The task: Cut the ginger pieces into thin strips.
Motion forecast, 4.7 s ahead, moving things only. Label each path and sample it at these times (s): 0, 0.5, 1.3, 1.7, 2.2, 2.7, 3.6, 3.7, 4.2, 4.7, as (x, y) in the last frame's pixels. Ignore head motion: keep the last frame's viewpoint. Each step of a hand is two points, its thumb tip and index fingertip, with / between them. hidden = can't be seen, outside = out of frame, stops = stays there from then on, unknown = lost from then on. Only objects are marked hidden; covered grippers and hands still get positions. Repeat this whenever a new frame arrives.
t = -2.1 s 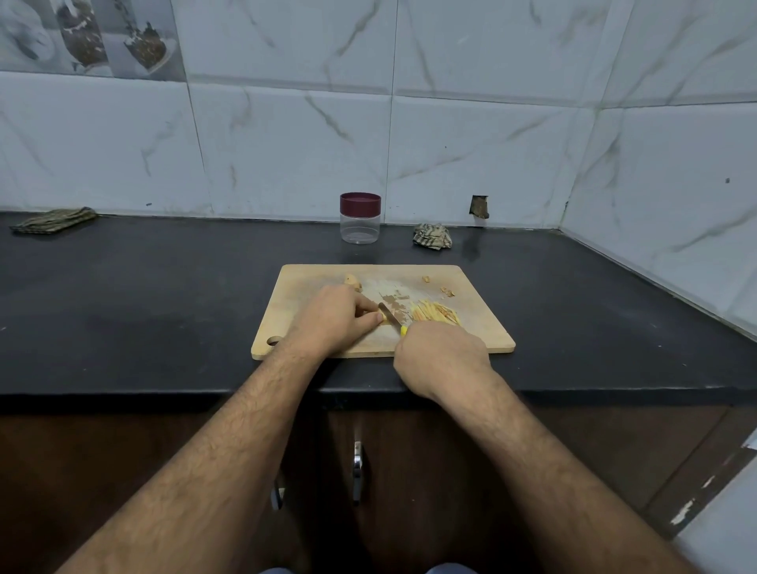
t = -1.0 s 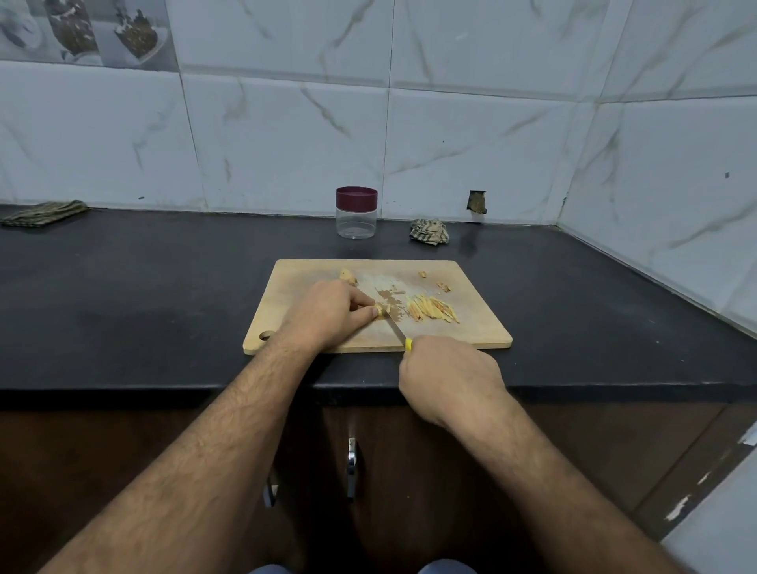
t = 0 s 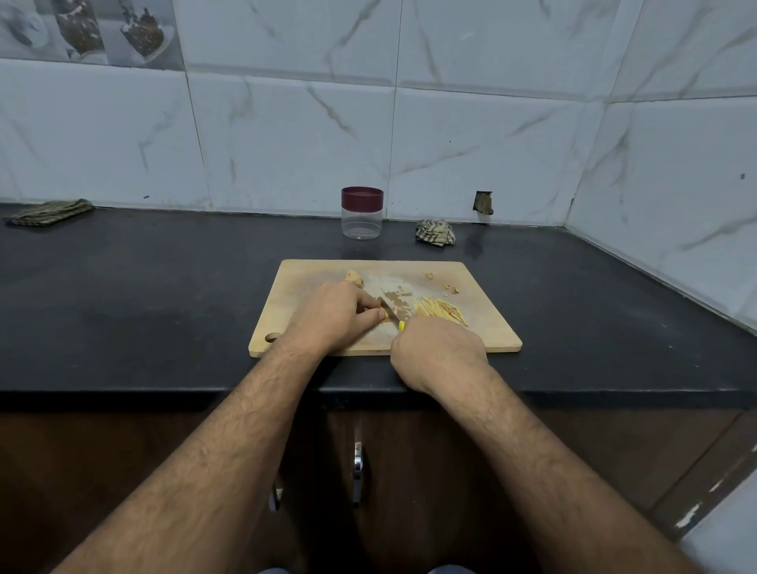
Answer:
yellow-handled knife: (399, 322) (414, 344) (396, 321) (412, 346) (404, 329) (394, 323) (395, 325) (394, 324) (409, 345) (395, 326)
right hand: (411, 341)/(409, 341) (429, 367)/(426, 367) (409, 347)/(404, 341) (423, 370)/(420, 370) (415, 351)/(414, 353) (402, 352)/(401, 341) (406, 348)/(405, 343) (405, 350)/(403, 342) (418, 365)/(418, 368) (405, 347)/(405, 345)

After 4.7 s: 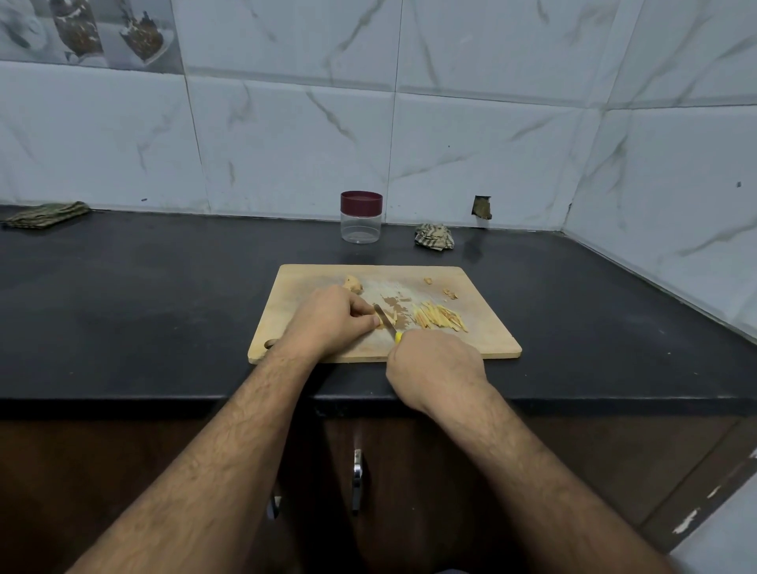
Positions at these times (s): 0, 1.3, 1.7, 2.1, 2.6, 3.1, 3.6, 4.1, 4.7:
yellow-handled knife: (395, 333) (402, 340) (391, 332) (405, 351) (404, 343) (396, 331) (390, 331) (404, 350) (391, 333)
right hand: (405, 354)/(405, 352) (411, 365)/(410, 365) (401, 358)/(401, 350) (416, 377)/(412, 373) (408, 359)/(414, 374) (407, 346)/(405, 351) (397, 352)/(399, 348) (412, 369)/(413, 376) (398, 354)/(400, 353)

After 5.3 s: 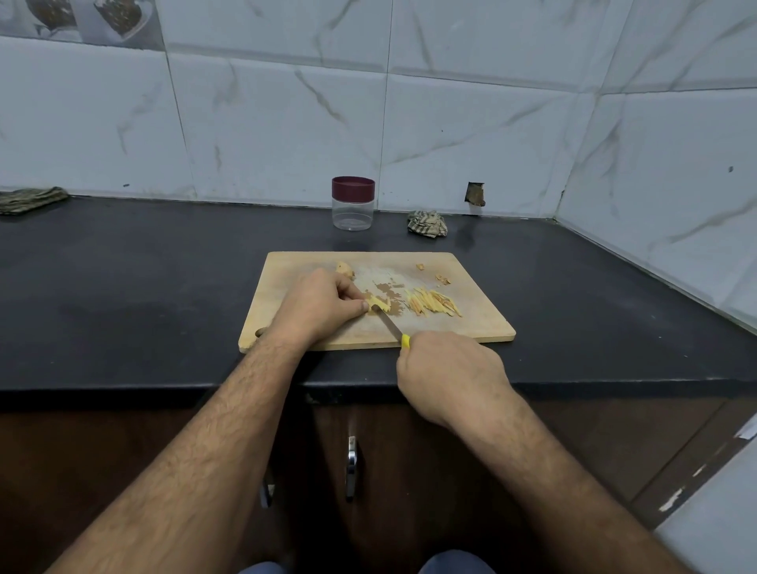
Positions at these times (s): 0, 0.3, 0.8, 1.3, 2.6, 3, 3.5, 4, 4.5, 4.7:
yellow-handled knife: (401, 337) (398, 325) (384, 319) (399, 337) (384, 323) (398, 333) (405, 329) (401, 320) (391, 322) (390, 322)
right hand: (411, 356)/(411, 359) (408, 347)/(407, 352) (395, 345)/(395, 338) (407, 364)/(409, 358) (393, 350)/(393, 340) (406, 351)/(409, 357) (413, 342)/(420, 360) (409, 328)/(411, 339) (395, 330)/(403, 334) (397, 331)/(402, 334)

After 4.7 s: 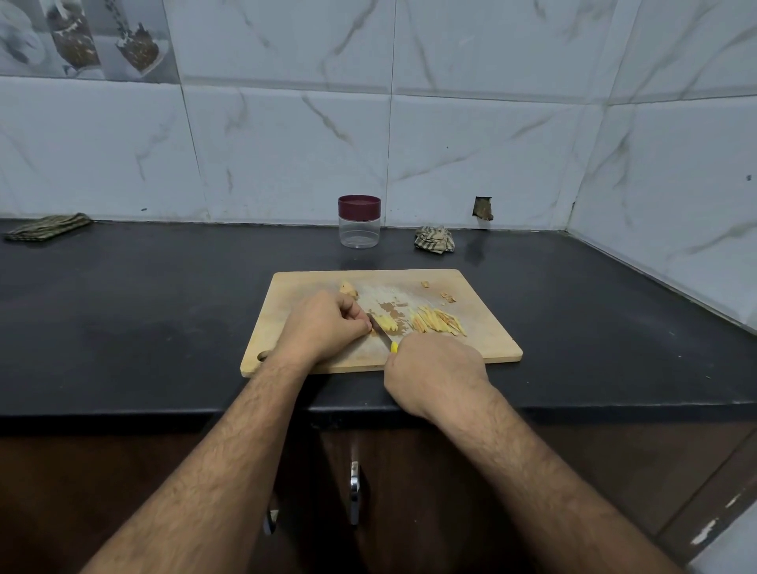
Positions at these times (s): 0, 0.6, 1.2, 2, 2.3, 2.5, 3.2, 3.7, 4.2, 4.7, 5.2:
yellow-handled knife: (392, 344) (390, 344) (400, 354) (412, 361) (415, 358) (399, 351) (422, 347) (426, 340) (397, 307) (384, 304) (390, 304)
thinly sliced ginger: (382, 322) (383, 322) (385, 323) (384, 322) (381, 318) (388, 321) (419, 320) (423, 319) hidden hidden hidden
left hand: (368, 321)/(365, 328) (369, 325)/(364, 331) (371, 324)/(365, 331) (370, 321)/(366, 330) (358, 311)/(363, 324) (338, 296)/(351, 303) (348, 293)/(346, 314) (350, 296)/(350, 316) (319, 282)/(326, 273) (347, 288)/(342, 276) (359, 302)/(348, 299)
right hand: (397, 354)/(404, 356) (398, 364)/(402, 362) (411, 371)/(414, 372) (420, 371)/(423, 390) (421, 365)/(426, 389) (403, 362)/(408, 378) (434, 359)/(437, 371) (441, 354)/(438, 365) (400, 313)/(402, 331) (384, 311)/(388, 326) (392, 303)/(394, 318)

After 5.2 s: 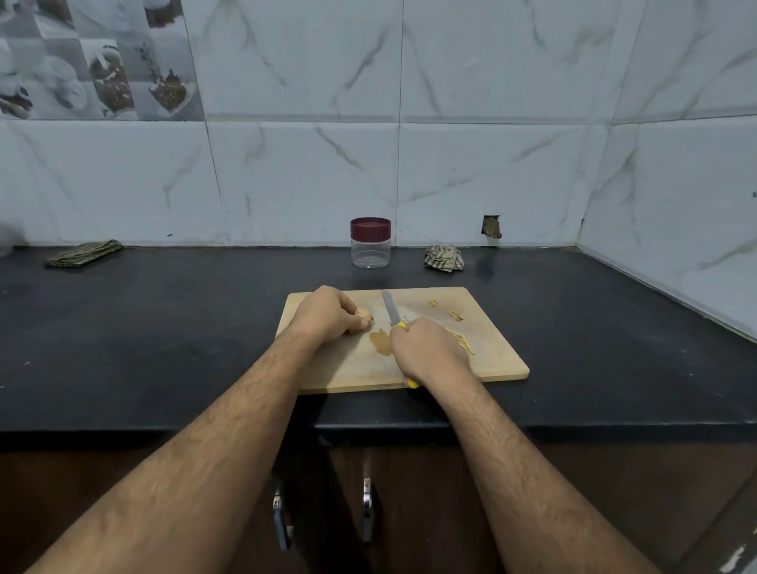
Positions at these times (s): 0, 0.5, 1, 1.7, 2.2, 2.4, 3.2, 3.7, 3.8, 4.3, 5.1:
yellow-handled knife: (400, 324) (402, 323) (406, 331) (402, 353) (410, 340) (405, 334) (387, 326) (390, 329) (392, 321) (388, 326) (383, 333)
peeled ginger chunk: (364, 318) (371, 328) (373, 327) stops
left hand: (370, 322)/(359, 319) (361, 334)/(355, 309) (352, 310)/(353, 303) (368, 333)/(371, 326) (373, 329)/(377, 324) (375, 327)/(377, 323) stops
right hand: (402, 323)/(404, 338) (403, 325)/(400, 348) (414, 345)/(413, 360) (411, 360)/(411, 369) (416, 349)/(418, 359) (408, 343)/(410, 354) (392, 329)/(395, 335) (391, 329)/(398, 339) (394, 326)/(400, 336) (389, 334)/(394, 341) (396, 355)/(391, 347)

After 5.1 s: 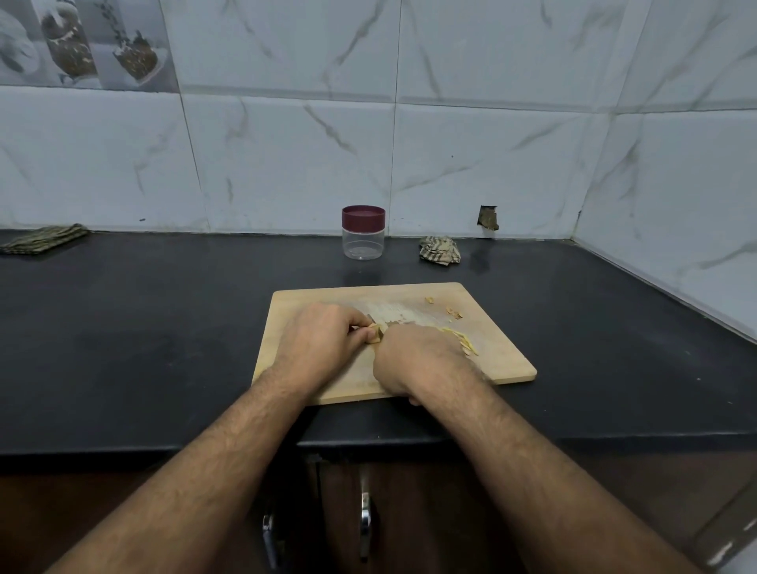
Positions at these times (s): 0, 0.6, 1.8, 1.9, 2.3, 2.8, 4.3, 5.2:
yellow-handled knife: (383, 337) (405, 353) (381, 335) (379, 333) (376, 337) (401, 369) (383, 337) (367, 323)
right hand: (398, 363)/(391, 351) (420, 370)/(415, 376) (400, 352)/(393, 346) (397, 352)/(390, 346) (392, 357)/(387, 350) (416, 389)/(414, 379) (393, 349)/(398, 349) (383, 353)/(383, 343)

